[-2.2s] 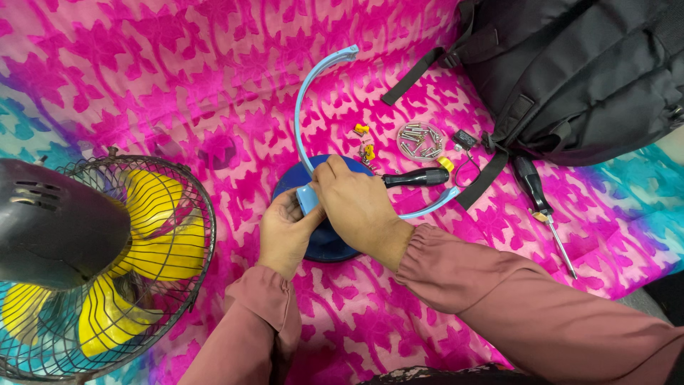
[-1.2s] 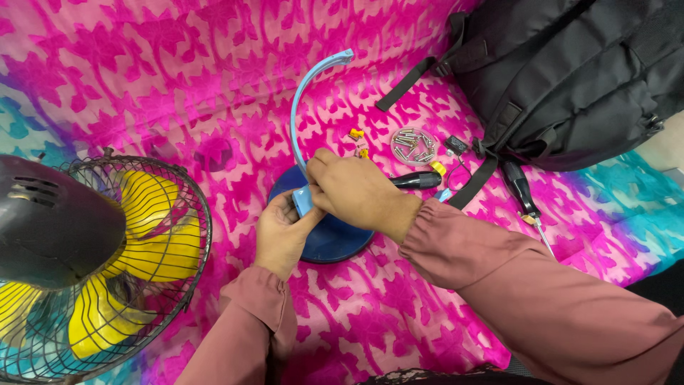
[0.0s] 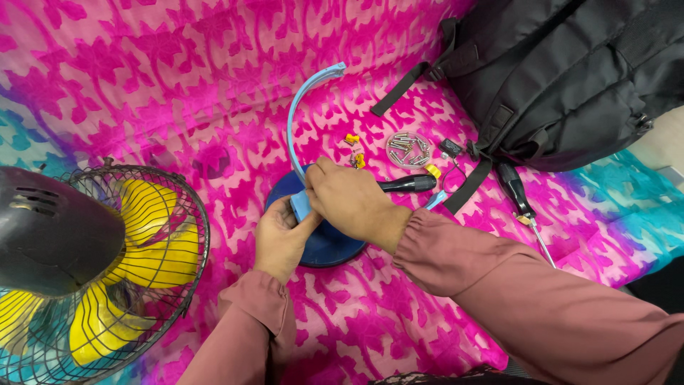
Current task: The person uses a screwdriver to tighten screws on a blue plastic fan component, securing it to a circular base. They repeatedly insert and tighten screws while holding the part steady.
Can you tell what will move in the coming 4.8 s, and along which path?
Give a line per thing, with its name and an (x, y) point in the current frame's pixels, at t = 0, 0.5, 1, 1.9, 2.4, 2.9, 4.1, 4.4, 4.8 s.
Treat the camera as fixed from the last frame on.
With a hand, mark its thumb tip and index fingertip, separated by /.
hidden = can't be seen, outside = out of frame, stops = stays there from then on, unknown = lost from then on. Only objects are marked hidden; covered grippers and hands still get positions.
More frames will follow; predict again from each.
light blue U-shaped fan bracket: (301, 204) (302, 204) (291, 192) (333, 171) (331, 157) (319, 182) (319, 193) stops
left hand: (316, 210)/(307, 195) (315, 209)/(306, 194) (281, 187)/(293, 179) (322, 179)/(330, 172) (321, 163)/(329, 154) (312, 183)/(324, 175) (314, 195)/(316, 184) stops
right hand: (308, 194)/(315, 181) (303, 193)/(321, 187) (378, 145)/(381, 161) (350, 176)/(368, 169) (358, 160)/(368, 148) (344, 178)/(347, 165) (402, 158)/(407, 159) stops

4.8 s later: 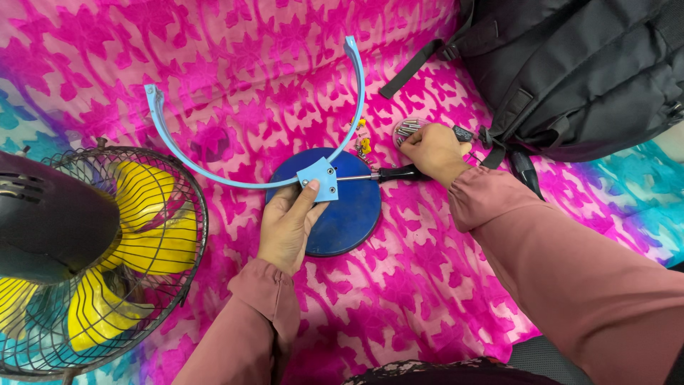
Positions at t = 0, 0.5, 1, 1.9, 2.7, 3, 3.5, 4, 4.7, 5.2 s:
light blue U-shaped fan bracket: (318, 180) (312, 180) (303, 186) (311, 179) (315, 180) stops
left hand: (312, 184)/(316, 169) (302, 182)/(310, 173) (287, 185)/(303, 172) (305, 184)/(307, 172) (311, 185)/(307, 170) stops
right hand: (403, 147)/(406, 147) (403, 146)/(407, 144) (399, 147)/(410, 140) (405, 144)/(408, 140) (338, 177)/(334, 167) (334, 178)/(331, 170) (335, 180)/(334, 176) (337, 177)/(333, 170) (335, 177)/(331, 174) (336, 172)/(333, 167)

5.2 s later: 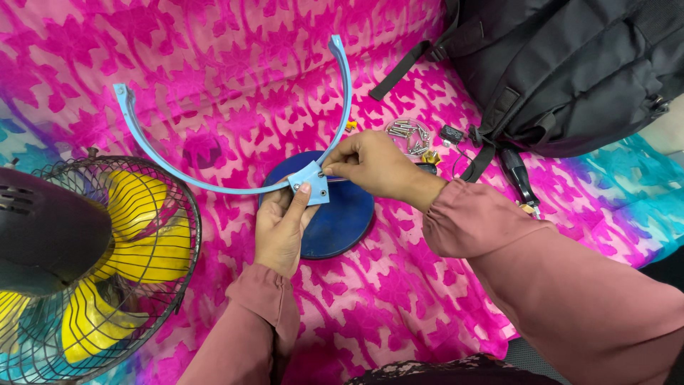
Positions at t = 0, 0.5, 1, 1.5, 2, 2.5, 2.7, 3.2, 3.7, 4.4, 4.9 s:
light blue U-shaped fan bracket: (310, 183) (302, 185) (306, 177) (319, 182) (307, 183) (301, 178) stops
small silver screw: (322, 174) (328, 165) (324, 168) (320, 170) (315, 173) (311, 177) (307, 178) (297, 181) (294, 182) (323, 158) (293, 179)
left hand: (304, 187)/(305, 172) (293, 189)/(300, 174) (278, 162)/(315, 157) (315, 175)/(335, 170) (281, 169)/(319, 172) (306, 186)/(298, 183) (310, 188)/(301, 181) (308, 190)/(300, 179) (309, 191)/(292, 185) stops
right hand: (329, 171)/(326, 166) (340, 165)/(334, 163) (342, 140)/(334, 134) (331, 147)/(325, 135) (327, 174)/(318, 168) (325, 180)/(316, 170) (321, 181)/(314, 172) (305, 182)/(307, 172) (303, 182)/(310, 173) (336, 155)/(344, 150) (304, 176)/(313, 173)

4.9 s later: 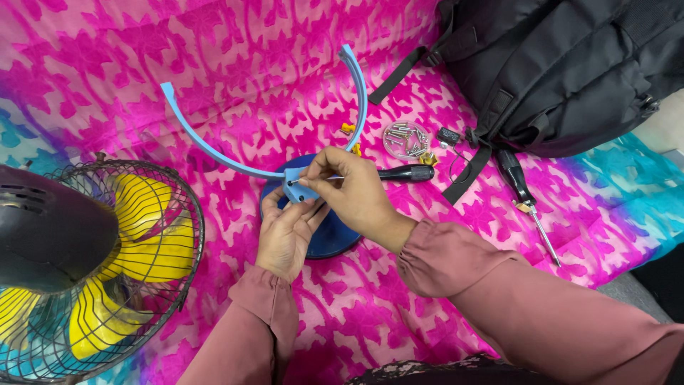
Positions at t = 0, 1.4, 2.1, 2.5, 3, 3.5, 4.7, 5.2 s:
black-handled screwdriver: (389, 173) (389, 173) (389, 173) (384, 175) (392, 152) hidden hidden hidden
right hand: (305, 181)/(313, 178) (306, 195)/(298, 168) (351, 164)/(354, 146) (396, 190)/(392, 171) (389, 160)/(379, 136) (375, 171)/(369, 152) (357, 173)/(356, 152) (358, 143)/(358, 102)

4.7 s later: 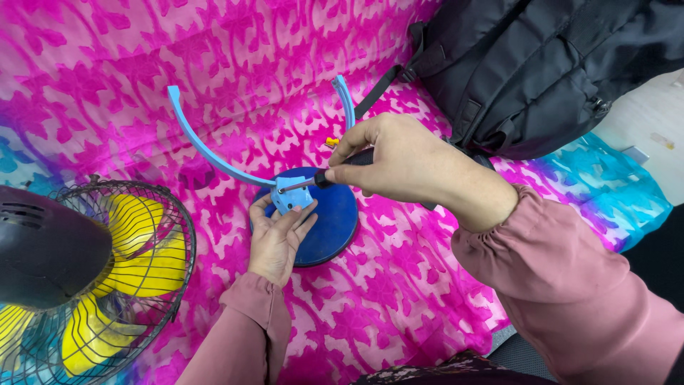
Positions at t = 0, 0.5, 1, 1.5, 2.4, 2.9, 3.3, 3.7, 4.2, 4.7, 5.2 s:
black-handled screwdriver: (329, 175) (325, 160) (322, 158) (318, 153) (314, 157) (307, 157) (309, 155) (308, 154) (306, 149) (308, 147) (302, 149)
right hand: (339, 181)/(337, 162) (337, 152)/(335, 115) (338, 137)/(336, 103) (327, 122)/(332, 85) (325, 133)/(327, 88) (325, 136)/(322, 96) (321, 138)/(322, 88) (323, 141)/(328, 88) (332, 124)/(328, 83) (336, 121)/(329, 79) (324, 124)/(323, 75)

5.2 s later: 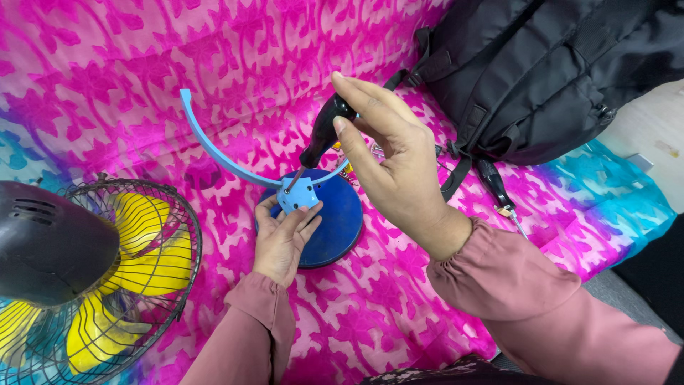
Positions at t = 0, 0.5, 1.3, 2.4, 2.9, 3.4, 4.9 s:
right hand: (335, 125)/(335, 77) (330, 130)/(333, 80) (310, 139)/(311, 89) (313, 138)/(313, 79) (323, 132)/(319, 91) (324, 135)/(313, 91) (332, 135)/(326, 79)

